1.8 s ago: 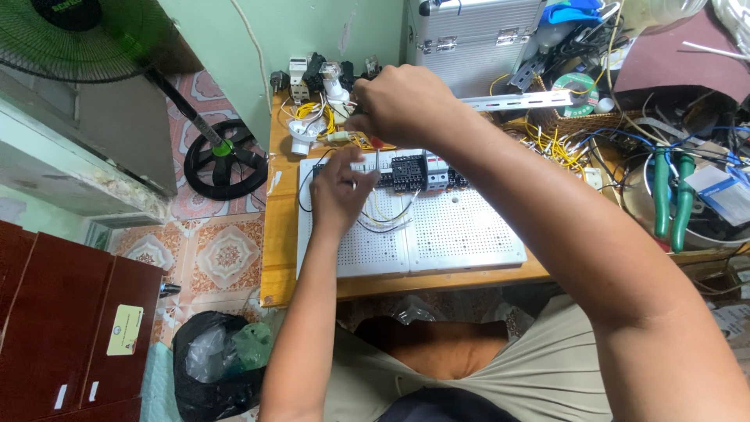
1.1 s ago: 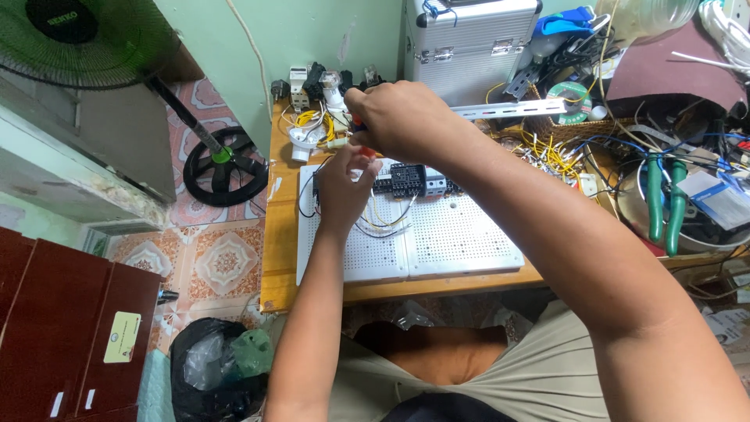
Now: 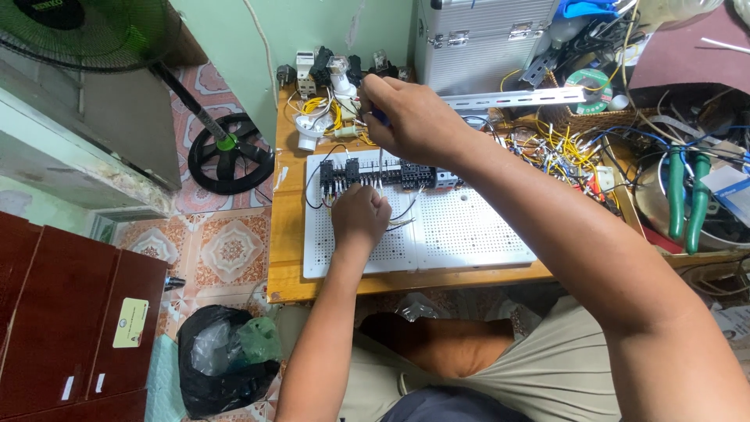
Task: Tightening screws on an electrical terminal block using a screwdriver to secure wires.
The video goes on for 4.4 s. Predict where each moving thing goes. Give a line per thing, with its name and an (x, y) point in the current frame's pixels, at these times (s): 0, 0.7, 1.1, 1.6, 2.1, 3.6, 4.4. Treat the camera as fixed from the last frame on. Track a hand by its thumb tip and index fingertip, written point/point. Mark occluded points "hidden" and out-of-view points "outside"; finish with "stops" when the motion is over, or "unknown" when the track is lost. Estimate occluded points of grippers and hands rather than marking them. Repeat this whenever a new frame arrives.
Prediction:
blue and orange screwdriver: (381, 131) (383, 128) (380, 127) (381, 134) (379, 138) (382, 140) (383, 147)
left hand: (381, 203)/(376, 215) (379, 204)/(379, 212) (379, 204)/(379, 216) (375, 205)/(371, 218) (372, 207)/(371, 219) (374, 215)/(368, 225) (521, 191)/(516, 197)
right hand: (373, 117)/(370, 108) (370, 111)/(390, 99) (367, 112)/(378, 102) (366, 132)/(370, 112) (344, 121)/(380, 114) (376, 137)/(361, 111) (368, 141)/(365, 115)

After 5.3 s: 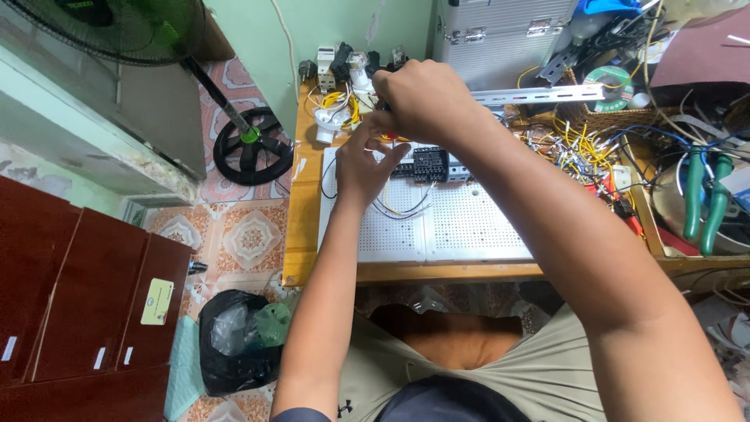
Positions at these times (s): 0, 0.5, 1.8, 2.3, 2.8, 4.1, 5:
blue and orange screwdriver: (387, 132) (399, 130) (389, 120) (372, 114) (371, 119) (384, 117) (383, 115)
left hand: (409, 142)/(391, 122) (397, 148)/(389, 134) (388, 200)/(384, 210) (375, 99)/(389, 85) (382, 97)/(370, 82) (391, 104)/(388, 76) (393, 119)/(382, 78)
right hand: (372, 116)/(399, 97) (378, 109)/(415, 95) (381, 110)/(383, 100) (362, 132)/(385, 124) (387, 202)/(390, 193) (389, 200)/(393, 203) (385, 201)/(393, 206)

